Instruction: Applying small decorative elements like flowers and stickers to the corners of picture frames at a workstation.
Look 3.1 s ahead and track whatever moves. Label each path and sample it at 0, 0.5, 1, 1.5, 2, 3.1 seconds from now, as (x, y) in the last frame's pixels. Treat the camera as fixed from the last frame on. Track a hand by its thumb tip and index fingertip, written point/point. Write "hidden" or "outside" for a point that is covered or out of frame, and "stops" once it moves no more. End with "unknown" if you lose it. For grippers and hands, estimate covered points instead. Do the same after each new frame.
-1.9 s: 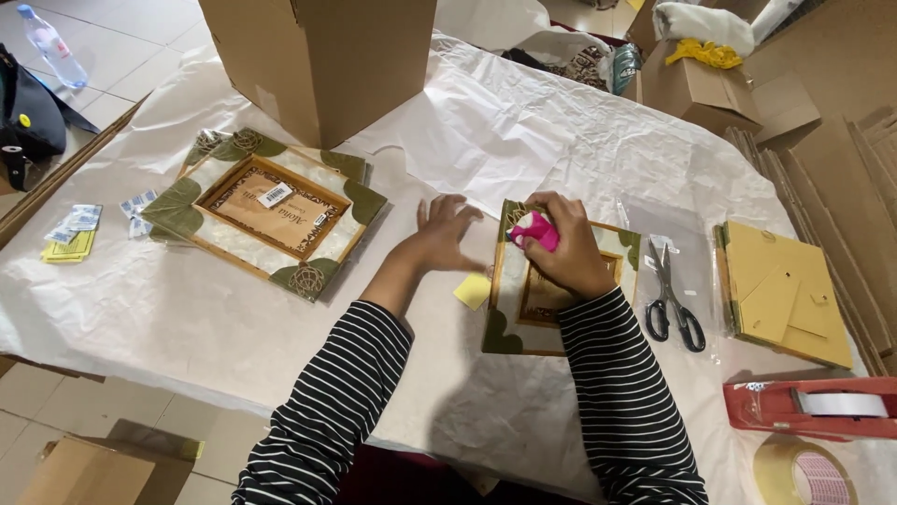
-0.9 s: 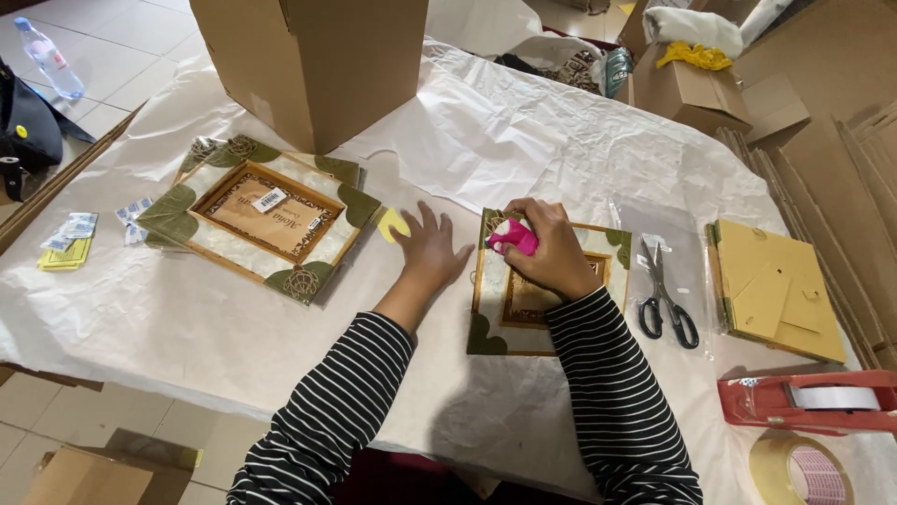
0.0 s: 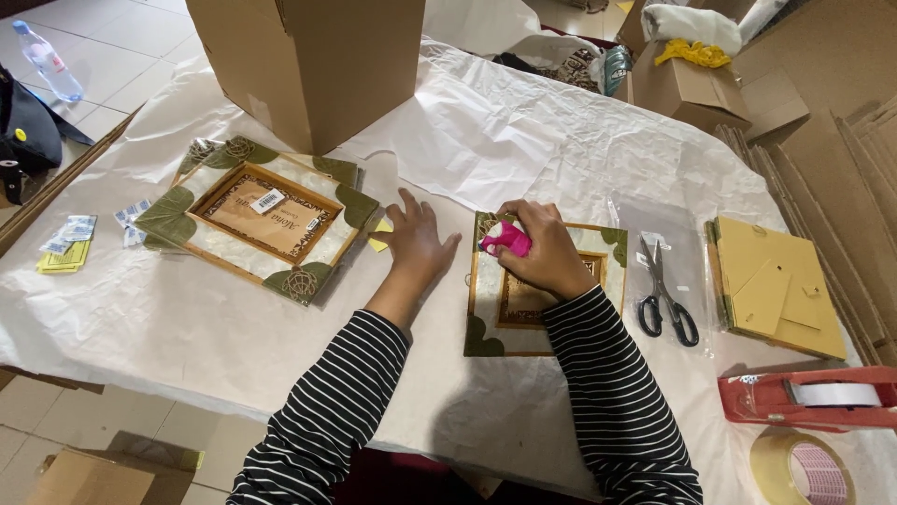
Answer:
plastic-wrapped picture frame with barcode sticker: (259, 215) (259, 215) (259, 215) (259, 215) (261, 199) (275, 205)
pink patterned cloth: (506, 240) (504, 240) (502, 242) (496, 243) (490, 250) (489, 250)
left hand: (456, 237)/(422, 208) (458, 243)/(426, 214) (449, 239)/(419, 212) (422, 262)/(405, 211) (304, 265)/(298, 231) (293, 290)/(325, 249)
right hand: (498, 255)/(499, 218) (495, 257)/(497, 220) (496, 258)/(497, 221) (489, 260)/(490, 224) (483, 263)/(483, 230) (481, 264)/(482, 231)

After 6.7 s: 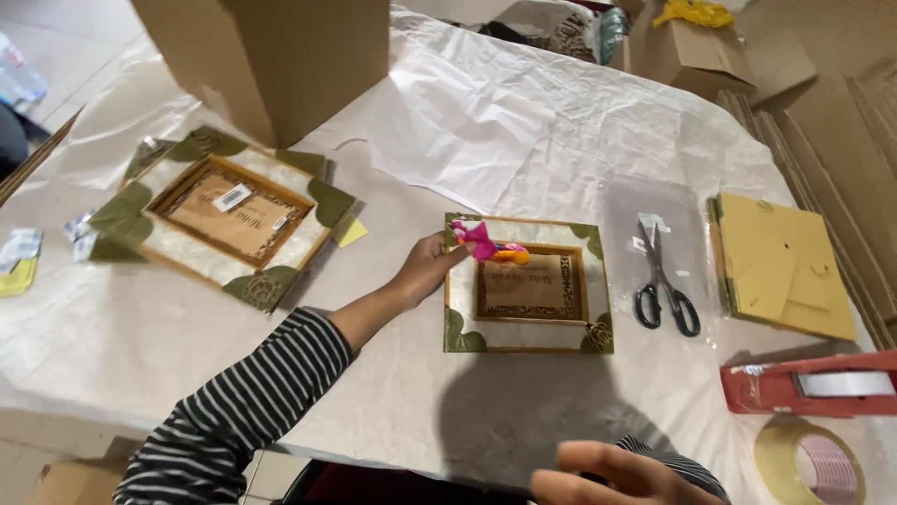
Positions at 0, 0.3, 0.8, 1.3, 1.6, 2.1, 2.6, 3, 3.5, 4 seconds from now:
pink patterned cloth: (484, 244) (484, 242) (466, 229) (502, 211) (479, 246) (577, 222) (539, 228) (513, 217) (539, 240) (554, 238)
right hand: outside/(542, 486) (458, 438)/(475, 420) (475, 242)/(460, 239) (500, 223)/(494, 202) (477, 245)/(467, 245) (584, 232)/(577, 232) (540, 233)/(529, 232) (512, 227)/(502, 224) (541, 248)/(529, 247) (555, 244)/(551, 235)

